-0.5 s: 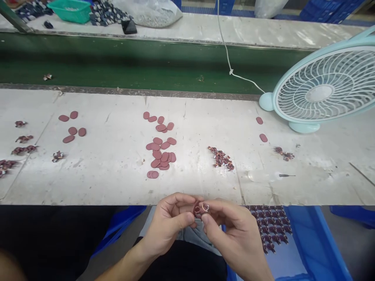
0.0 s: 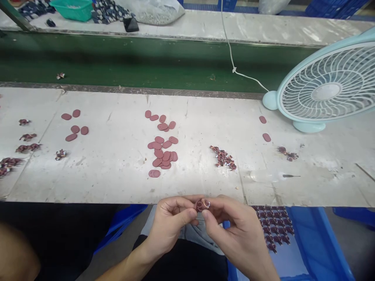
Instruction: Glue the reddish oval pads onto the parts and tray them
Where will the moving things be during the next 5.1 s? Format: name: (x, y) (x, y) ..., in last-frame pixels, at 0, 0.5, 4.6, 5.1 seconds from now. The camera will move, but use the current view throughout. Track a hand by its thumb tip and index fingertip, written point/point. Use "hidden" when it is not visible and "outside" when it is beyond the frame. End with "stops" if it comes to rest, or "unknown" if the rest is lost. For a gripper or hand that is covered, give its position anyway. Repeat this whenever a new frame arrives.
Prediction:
clear plastic glue bottle: (267, 176) (267, 176) hidden (261, 230)
reddish oval pad: (154, 173) (154, 173) (206, 206) (206, 207)
left hand: (198, 211)/(196, 212) (195, 212)/(194, 214) (202, 207)/(207, 196) (202, 206)/(207, 197)

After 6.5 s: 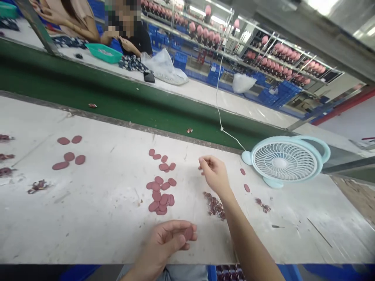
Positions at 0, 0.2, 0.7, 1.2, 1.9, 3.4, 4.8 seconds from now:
reddish oval pad: (188, 233) (186, 233) (183, 228) (189, 244) (198, 266) (196, 261) (144, 255)
red and silver metal ornament: (190, 130) (191, 131) (193, 144) (208, 260) (218, 274) (209, 263) (140, 265)
red and silver metal ornament: (93, 105) (93, 105) (93, 105) (93, 105) (93, 105) (93, 105) (180, 129)
left hand: (187, 233)/(190, 226) (184, 233)/(188, 226) (180, 229)/(184, 221) (184, 250)/(187, 234) (197, 276)/(195, 274) (193, 268)/(192, 274) (140, 257)/(139, 256)
right hand: (201, 159)/(199, 162) (190, 134)/(192, 132) (196, 143)/(192, 144) (204, 255)/(201, 251) (205, 272)/(200, 259) (204, 269)/(199, 254) (176, 135)/(178, 132)

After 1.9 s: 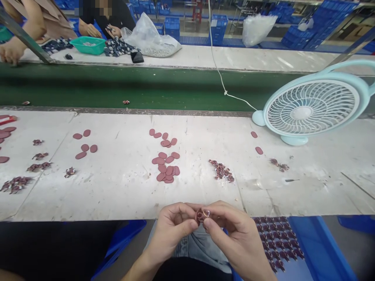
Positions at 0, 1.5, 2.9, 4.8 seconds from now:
reddish oval pad: (199, 215) (198, 213) (152, 210) (296, 274)
red and silver metal ornament: (204, 214) (200, 209) (145, 211) (299, 273)
red and silver metal ornament: (126, 102) (126, 102) (170, 100) (198, 168)
left hand: (198, 222)/(196, 221) (195, 217)/(194, 221) (147, 210)/(150, 211) unknown
right hand: (204, 219)/(198, 209) (204, 217)/(198, 206) (170, 109)/(173, 106) (295, 271)/(298, 272)

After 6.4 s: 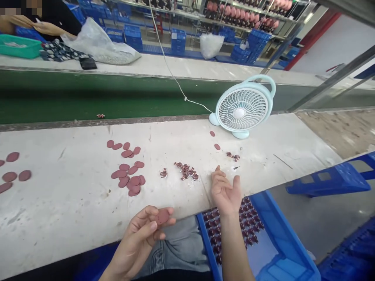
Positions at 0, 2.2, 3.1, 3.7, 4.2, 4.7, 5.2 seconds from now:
clear plastic glue bottle: (227, 172) (198, 218) (227, 168) stops
reddish oval pad: (162, 216) (146, 220) (133, 204) (130, 206) (143, 215) (151, 223) (155, 223)
red and silver metal ornament: (101, 116) (101, 116) (101, 116) (126, 117) (143, 211) (152, 220) (157, 220)
left hand: (159, 220)/(156, 215) (159, 222)/(163, 211) (145, 204)/(154, 199) (144, 205)/(151, 199) (151, 220)/(150, 211) (160, 228)/(157, 228) (162, 230)/(162, 234)
right hand: (237, 172)/(224, 164) (194, 217)/(193, 202) (162, 120)/(166, 123) (150, 120)/(153, 121) (160, 217)/(157, 209) (165, 225)/(162, 217) (169, 226)/(165, 217)

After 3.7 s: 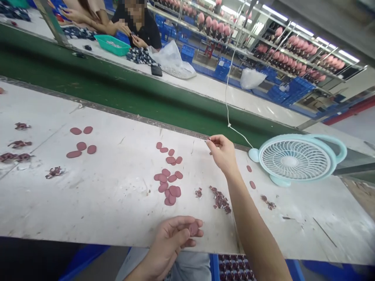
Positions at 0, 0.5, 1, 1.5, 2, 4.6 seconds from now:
reddish oval pad: (193, 229) (201, 245) (206, 256) (210, 257) (209, 255) hidden
reddish oval pad: (169, 202) (169, 202) (169, 202) (169, 202) (169, 202) (184, 251)
red and silver metal ornament: (209, 140) (214, 246) (218, 258) (222, 259) (221, 257) hidden
left hand: (192, 227)/(195, 222) (199, 249)/(195, 237) (206, 263)/(202, 261) (207, 266)/(208, 272) (208, 263)/(209, 271) (188, 247)/(188, 238)
right hand: (209, 141)/(209, 141) (210, 251)/(210, 240) (214, 263)/(212, 252) (216, 265)/(216, 253) (215, 262)/(216, 252) outside/(278, 269)

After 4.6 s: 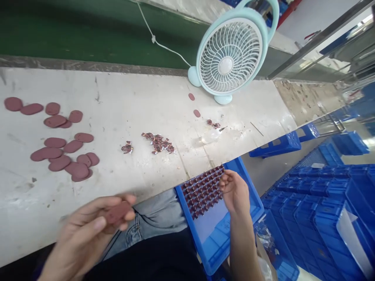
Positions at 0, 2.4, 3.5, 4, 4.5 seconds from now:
clear plastic glue bottle: (209, 137) hidden (193, 145) stops
reddish oval pad: (119, 212) (127, 210) (109, 209) (120, 213) (120, 212)
red and silver metal ornament: hidden (153, 150) (161, 163) (121, 212) (121, 208)
left hand: (108, 212)/(111, 201) (134, 207)/(141, 195) (116, 206)/(125, 194) (127, 215)/(130, 202) (129, 213)/(130, 220)

